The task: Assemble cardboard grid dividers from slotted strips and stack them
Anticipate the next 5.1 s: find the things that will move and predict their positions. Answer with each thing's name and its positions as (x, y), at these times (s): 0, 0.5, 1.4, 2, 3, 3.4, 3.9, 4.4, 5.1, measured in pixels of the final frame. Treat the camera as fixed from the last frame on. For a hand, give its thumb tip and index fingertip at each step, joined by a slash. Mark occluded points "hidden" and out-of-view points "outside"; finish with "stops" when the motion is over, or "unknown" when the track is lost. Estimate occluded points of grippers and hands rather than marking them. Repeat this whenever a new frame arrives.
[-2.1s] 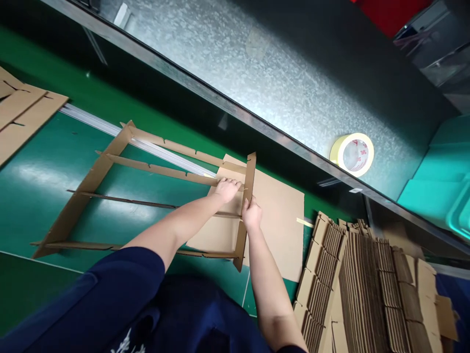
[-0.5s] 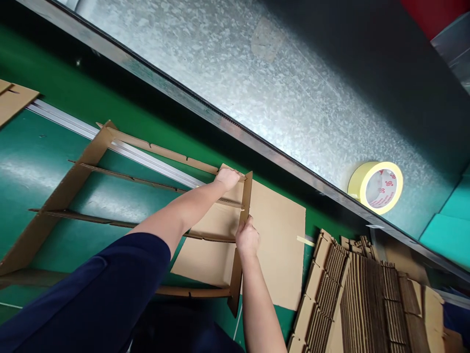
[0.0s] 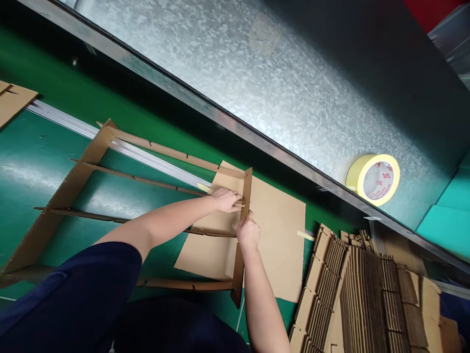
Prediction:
cardboard grid divider: (136, 204) (136, 201) (141, 205) (142, 205) (136, 207) (137, 204) (155, 201) (169, 212) (178, 226)
short slotted cardboard strip: (242, 235) (240, 235) (238, 235) (237, 236) (239, 235) (240, 240) (239, 243) (231, 284) (223, 296)
left hand: (240, 204)/(241, 198) (229, 210)/(239, 207) (224, 243)/(235, 240) (221, 244)/(231, 244) (233, 177)/(249, 175) (236, 182)/(246, 172) (111, 225)/(111, 205) (35, 248)/(47, 221) (35, 250)/(53, 213)
right hand: (243, 219)/(248, 214) (243, 218)/(247, 214) (244, 217)/(245, 216) (241, 218)/(243, 218) (239, 220)/(242, 218) (244, 223)/(252, 215) (234, 254)/(241, 240) (230, 294)/(241, 274) (223, 281)/(240, 262)

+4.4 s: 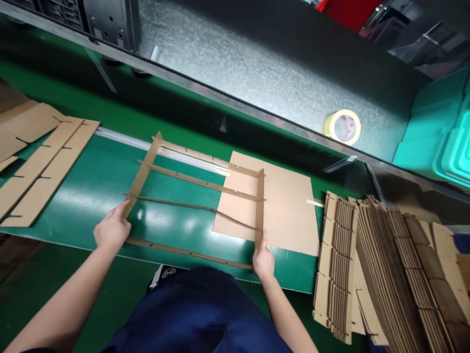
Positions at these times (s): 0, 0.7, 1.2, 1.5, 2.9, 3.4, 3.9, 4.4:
cardboard grid divider: (198, 199) (207, 209) (198, 208) (195, 202) (198, 201) (195, 202) (194, 203) hidden
short slotted cardboard strip: (53, 175) (53, 175) (53, 175) (56, 167) (246, 220) (237, 214) stops
left hand: (125, 217)/(127, 202) (125, 219)/(130, 196) (83, 191)/(69, 180) (58, 190)/(38, 188) (176, 235)/(182, 218) stops
right hand: (260, 246)/(266, 233) (253, 234)/(263, 223) (258, 234)/(269, 227) (277, 256)/(287, 254) (240, 240)/(247, 235) (233, 235)/(240, 230) (233, 235)/(239, 231) (236, 207)/(245, 195)

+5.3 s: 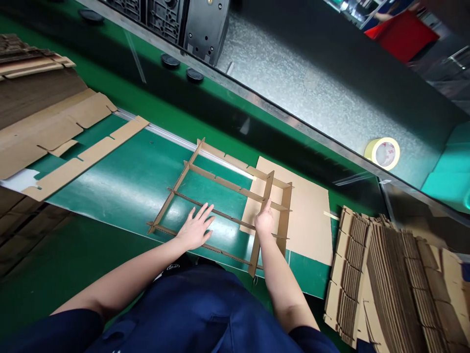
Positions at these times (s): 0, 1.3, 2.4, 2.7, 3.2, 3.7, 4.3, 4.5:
cardboard grid divider: hidden (235, 208) (217, 203) (222, 202) (222, 201) (221, 203) (225, 202) (226, 202)
short slotted cardboard strip: (261, 222) (256, 220) (247, 212) (242, 208) stops
short slotted cardboard strip: (90, 157) (90, 157) (256, 207) (247, 208) (237, 207) (233, 207) (233, 212) (234, 212)
right hand: (263, 213)/(272, 200) (261, 218)/(267, 210) (241, 225)/(247, 218) (239, 227)/(245, 220) (232, 224)/(240, 217) (234, 215)/(244, 208) (240, 202)/(246, 189) (239, 203)/(246, 189)

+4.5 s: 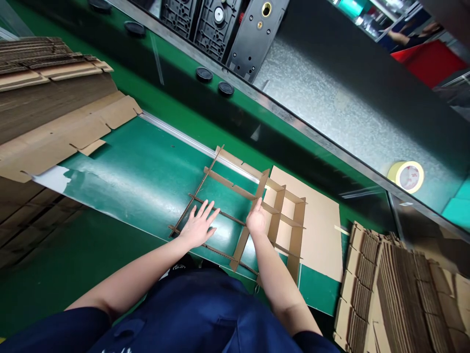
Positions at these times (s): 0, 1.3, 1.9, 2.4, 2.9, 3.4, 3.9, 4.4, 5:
cardboard grid divider: (241, 211) (244, 215) hidden hidden (239, 206) (233, 218) (234, 215) (237, 215) (240, 216)
short slotted cardboard strip: (249, 222) (248, 225) hidden hidden (242, 203) (227, 206) stops
short slotted cardboard strip: hidden hidden (68, 129) (71, 130) (99, 145) (202, 218) (251, 223) (229, 202) (223, 203)
left hand: (215, 227)/(220, 209) (215, 226)/(221, 209) (102, 156)/(94, 145) (63, 158)/(52, 140) (93, 177)/(74, 162) (153, 211)/(163, 196) (200, 222)/(203, 204) unknown
right hand: (254, 212)/(261, 199) (255, 187)/(262, 181) unknown

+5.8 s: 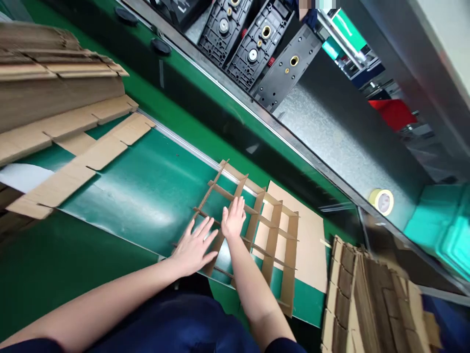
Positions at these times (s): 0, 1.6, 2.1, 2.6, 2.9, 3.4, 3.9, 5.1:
cardboard grid divider: (246, 233) (250, 239) (226, 173) (243, 226) (232, 222) (181, 211) hidden hidden
short slotted cardboard strip: (290, 260) (292, 261) (295, 257) (298, 251) (295, 244) (281, 244) hidden hidden
short slotted cardboard strip: (270, 247) (270, 247) (268, 246) (267, 244) (260, 236) (230, 231) hidden hidden
short slotted cardboard strip: (253, 226) (253, 226) (258, 249) (262, 266) (262, 267) outside hidden hidden
short slotted cardboard strip: (226, 224) (228, 229) (220, 227) (212, 225) (198, 224) (69, 265) hidden hidden
left hand: (216, 252)/(218, 232) (211, 236)/(215, 224) (203, 205)/(206, 204) (184, 218)/(186, 210) (152, 223)/(161, 211) outside unknown
right hand: (224, 207)/(233, 197) (288, 271)/(293, 261) unknown

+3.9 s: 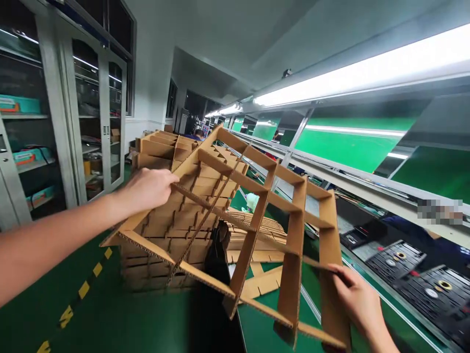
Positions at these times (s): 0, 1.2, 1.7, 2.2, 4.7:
cardboard grid divider: (246, 230) (186, 148) hidden hidden hidden
right hand: (330, 273)/(326, 268) (266, 170)/(267, 171) (285, 351)/outside outside unknown

